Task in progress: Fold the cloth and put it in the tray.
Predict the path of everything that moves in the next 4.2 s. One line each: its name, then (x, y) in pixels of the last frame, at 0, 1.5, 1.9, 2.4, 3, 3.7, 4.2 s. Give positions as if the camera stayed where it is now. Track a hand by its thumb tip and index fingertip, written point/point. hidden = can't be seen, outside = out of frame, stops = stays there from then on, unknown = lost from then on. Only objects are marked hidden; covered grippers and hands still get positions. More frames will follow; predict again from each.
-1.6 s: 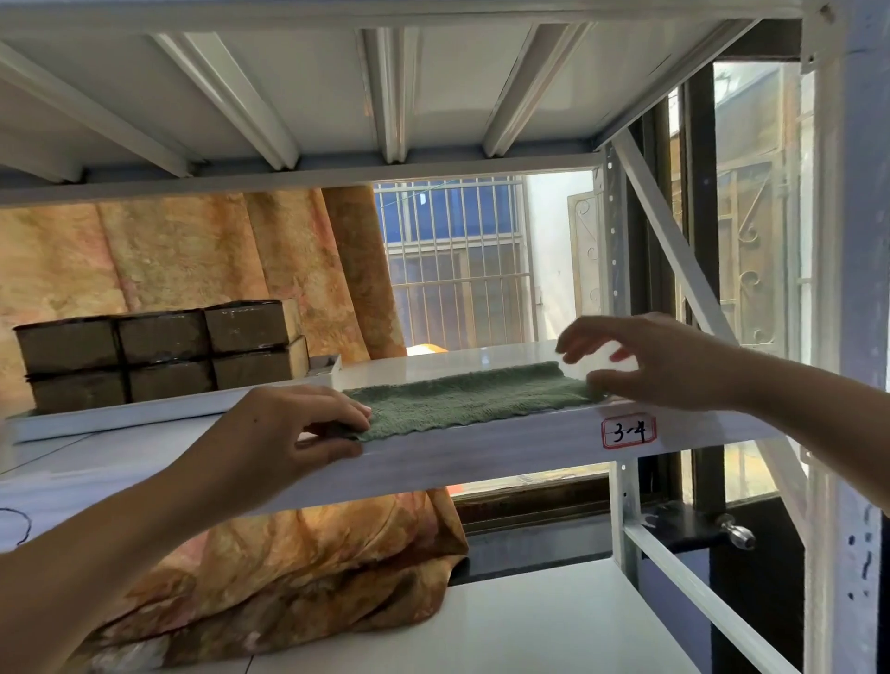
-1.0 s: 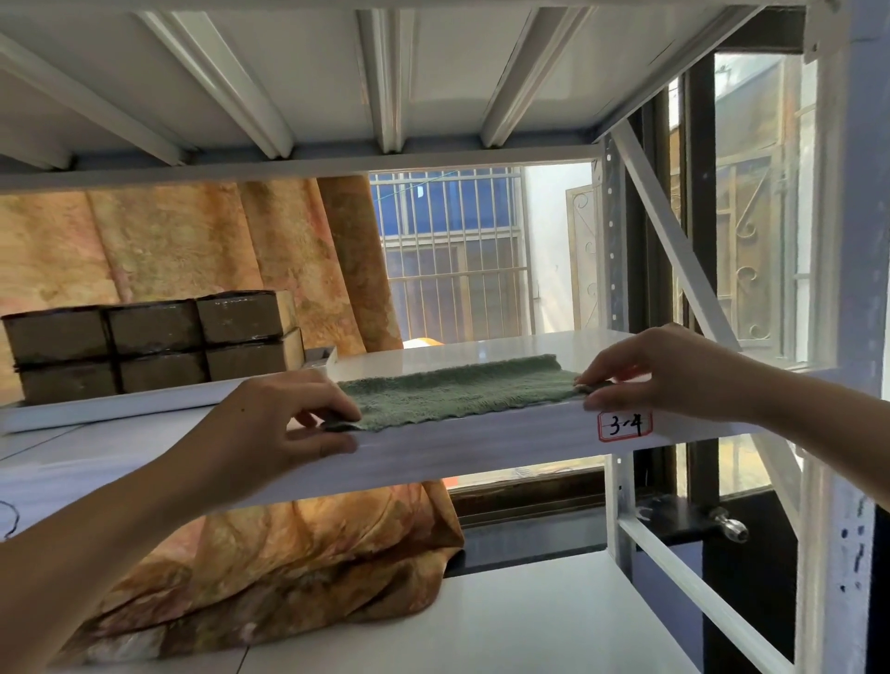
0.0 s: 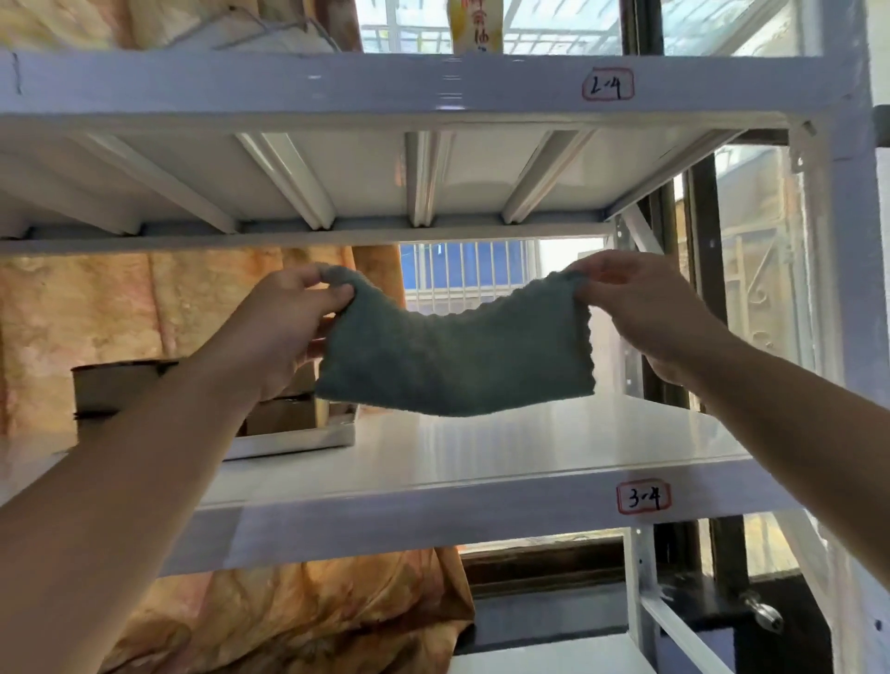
green cloth: (456, 357) (460, 403) (445, 386) (436, 359) (453, 346) (423, 326) (434, 310)
left hand: (353, 287)/(368, 282) (439, 348)/(447, 352) (427, 352)/(430, 332) (393, 351)/(383, 331) (440, 358)/(445, 341) (392, 295)/(394, 260) (397, 286)/(413, 281)
right hand: (571, 281)/(556, 272) (450, 332)/(440, 331) (472, 366)/(475, 320) (474, 368)/(469, 351) (444, 286)/(421, 278) (450, 319)/(471, 284) (457, 308)/(449, 292)

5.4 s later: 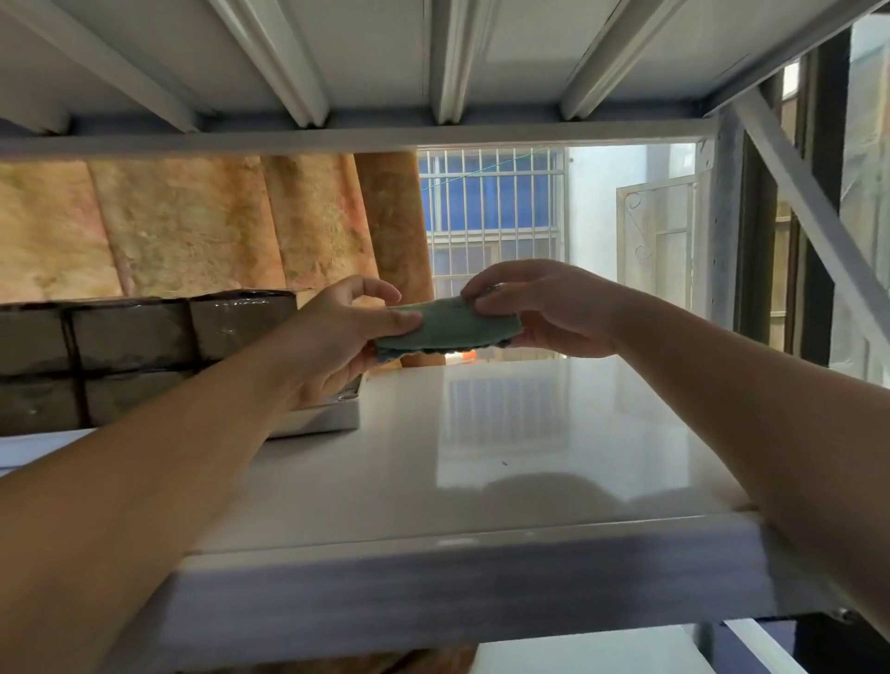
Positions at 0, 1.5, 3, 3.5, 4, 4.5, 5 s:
green cloth: (445, 327) (387, 301) (278, 403) (502, 388) stops
shallow white tray: (299, 420) (299, 420) (299, 420) (348, 422) (418, 416) (414, 419) (421, 424)
stack of brown cardboard boxes: (136, 364) (136, 364) (136, 364) (291, 350) (397, 354) (394, 353) (409, 350)
left hand: (428, 313)/(410, 298) (326, 286)/(364, 267) (258, 395)/(244, 406) (362, 393)/(377, 387) (398, 411)/(406, 418) (389, 384)/(383, 399) (369, 347)/(357, 273)
right hand: (475, 306)/(462, 304) (453, 326)/(442, 299) (291, 400)/(334, 391) (431, 410)/(461, 377) (533, 405)/(560, 384) (550, 358)/(555, 363) (468, 326)/(469, 337)

